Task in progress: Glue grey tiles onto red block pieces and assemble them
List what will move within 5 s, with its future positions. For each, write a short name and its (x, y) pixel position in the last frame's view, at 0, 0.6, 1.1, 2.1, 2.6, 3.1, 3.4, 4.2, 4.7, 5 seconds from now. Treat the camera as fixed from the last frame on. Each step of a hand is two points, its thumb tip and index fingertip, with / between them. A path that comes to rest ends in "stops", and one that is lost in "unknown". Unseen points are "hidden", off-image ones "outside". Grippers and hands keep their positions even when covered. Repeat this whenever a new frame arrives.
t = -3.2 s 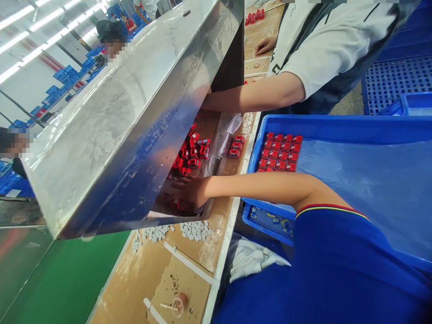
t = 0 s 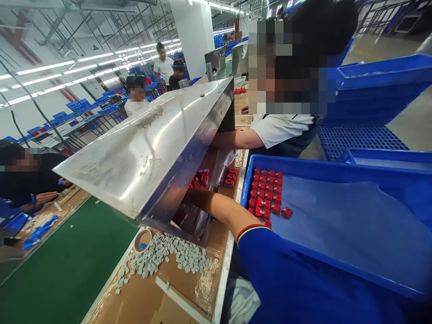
bunch of red block pieces: hidden hidden hidden (120, 314) outside outside outside stops
red block piece: hidden hidden hidden hidden hidden (131, 320) outside outside outside outside

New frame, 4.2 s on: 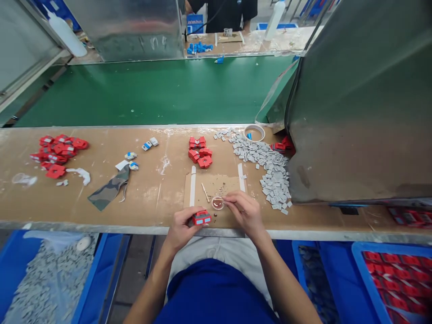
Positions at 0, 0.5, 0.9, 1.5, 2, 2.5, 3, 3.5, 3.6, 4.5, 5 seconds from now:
red block piece: (202, 218) (201, 217) (203, 217) (203, 217) (204, 217) (201, 216) (201, 217) (198, 220) (198, 223) (200, 231) (201, 230)
thin glue applicator stick: (222, 201) (226, 201) (215, 213) (208, 214) (208, 213) (219, 203) (222, 205) stops
small grey tile: hidden hidden hidden hidden hidden hidden (258, 166) (252, 175) (247, 181) (204, 226) (205, 228)
left hand: (207, 223)/(205, 212) (206, 221)/(205, 211) (207, 220)/(207, 211) (206, 219)/(206, 212) (206, 220)/(206, 212) (206, 220)/(205, 211) (205, 221)/(204, 208) (201, 226)/(201, 207) (201, 229)/(201, 211) (203, 235)/(206, 223) (203, 235)/(207, 226)
right hand: (225, 201)/(221, 203) (231, 198)/(233, 205) (222, 213)/(225, 220) (211, 213)/(214, 221) (211, 213)/(213, 220) (221, 205)/(220, 208) (260, 168)/(258, 167) (253, 176)/(249, 177) (249, 183)/(245, 183) (206, 225)/(210, 238) (209, 229)/(207, 237)

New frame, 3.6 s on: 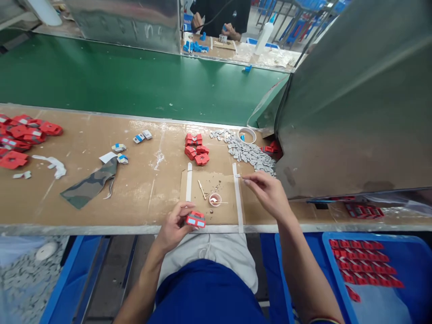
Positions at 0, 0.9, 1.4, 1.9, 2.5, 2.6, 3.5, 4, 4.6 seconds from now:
red block piece: (195, 220) (198, 227) (199, 227) (198, 233) (209, 236) (213, 234) (230, 242) (231, 244) (236, 278)
small grey tile: (243, 178) (203, 222) (204, 224) (203, 230) (210, 237) (217, 233) (228, 241) (230, 246) hidden
left hand: (199, 225)/(198, 208) (201, 231)/(203, 220) (201, 231)/(204, 222) (200, 236)/(206, 229) (205, 239)/(208, 228) (211, 247)/(213, 230) (218, 243)/(219, 243) (226, 251)/(229, 233) (232, 277)/(244, 269)
right hand: (245, 180)/(241, 181) (205, 221)/(209, 234) (207, 225)/(206, 234) (200, 230)/(207, 237) (212, 240)/(207, 228) (215, 240)/(212, 229) (225, 249)/(224, 233) (239, 252)/(231, 236) (239, 276)/(237, 281)

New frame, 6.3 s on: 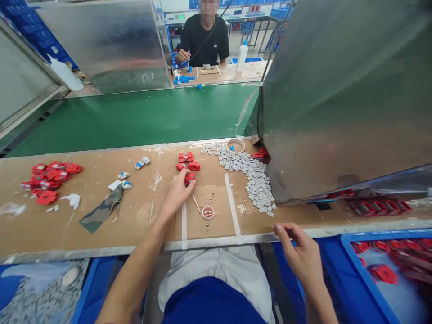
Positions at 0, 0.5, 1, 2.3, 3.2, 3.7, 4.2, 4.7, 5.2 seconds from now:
red block piece: (190, 177) (183, 216) (188, 226) (197, 229) (197, 227) (196, 228) (196, 230) (196, 239) (196, 239)
thin glue applicator stick: (212, 214) (207, 215) (209, 211) (201, 223) (212, 213) stops
small grey tile: hidden hidden hidden hidden hidden (242, 170) (242, 179) (211, 233) (202, 234)
left hand: (193, 180)/(193, 176) (188, 228)/(187, 207) (187, 232)/(193, 221) (199, 231)/(200, 225) (199, 231)/(200, 225) (198, 231)/(199, 225) (197, 233)/(199, 219) (196, 242)/(202, 230) (199, 242)/(203, 228)
right hand: (274, 227)/(273, 230) (213, 217)/(207, 218) (213, 209)/(214, 214) (206, 223)/(208, 232) (243, 177)/(241, 175) (243, 173)/(242, 175) (243, 177)/(240, 180) (211, 233)/(207, 233) (202, 233)/(202, 236)

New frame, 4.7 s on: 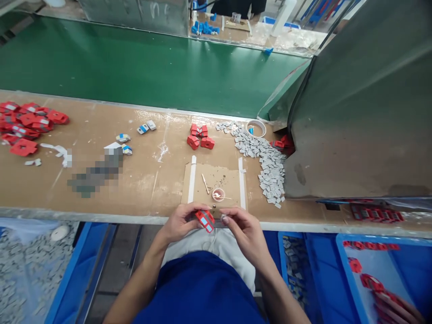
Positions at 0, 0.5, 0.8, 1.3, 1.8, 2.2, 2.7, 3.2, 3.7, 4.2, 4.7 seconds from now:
red block piece: (205, 221) (205, 221) (206, 222) (205, 219) (206, 224) (205, 229) (215, 227) (224, 228) (220, 222) (241, 231) (365, 219)
small grey tile: (223, 217) (213, 216) (212, 218) (210, 218) (211, 223) (210, 228) (216, 230) (225, 229) (220, 226) hidden hidden
left hand: (206, 224)/(210, 211) (208, 223)/(211, 210) (207, 223)/(211, 212) (206, 220)/(209, 211) (208, 224)/(214, 216) (208, 230)/(214, 226) (215, 241)/(218, 226) (216, 229)/(220, 227) (217, 230)/(217, 209) (237, 238)/(252, 226) unknown
right hand: (223, 217)/(217, 216) (212, 216)/(212, 218) (213, 217)/(214, 225) (214, 220)/(208, 226) (212, 221)/(213, 226) (209, 227)/(215, 235) (218, 234)/(216, 220) (218, 233)/(221, 222) (223, 230)/(225, 218) (247, 234)/(245, 243) (369, 227)/(361, 226)

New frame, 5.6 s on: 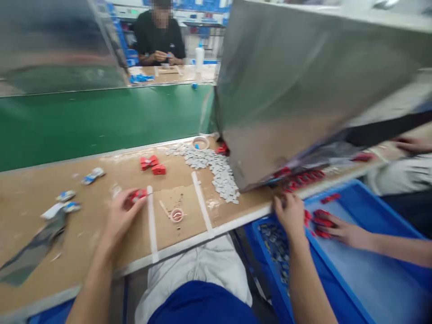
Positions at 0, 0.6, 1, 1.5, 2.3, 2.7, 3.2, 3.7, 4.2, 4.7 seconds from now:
red block piece: (137, 195) (125, 221) (142, 228) (154, 236) (149, 236) (162, 238) (161, 238) (161, 238) (158, 237) (157, 238)
thin glue applicator stick: (178, 215) (178, 215) (178, 215) (180, 217) (182, 213) (170, 227) (162, 232) (163, 230) (182, 214) (182, 214)
left hand: (146, 196)/(142, 191) (122, 217)/(126, 213) (146, 230)/(141, 217) (155, 241)/(158, 224) (151, 238)/(153, 221) (162, 238)/(164, 231) (162, 238)/(164, 230) (162, 239)/(163, 233) (162, 238)/(160, 233) (160, 240)/(159, 233)
right hand: (278, 198)/(280, 195) (297, 188)/(297, 182) (261, 210)/(264, 208) (187, 218)/(182, 217) (188, 211)/(190, 213) (179, 225)/(177, 223) (170, 230)/(166, 231) (171, 228)/(168, 229) (184, 218)/(179, 210) (216, 173)/(214, 172)

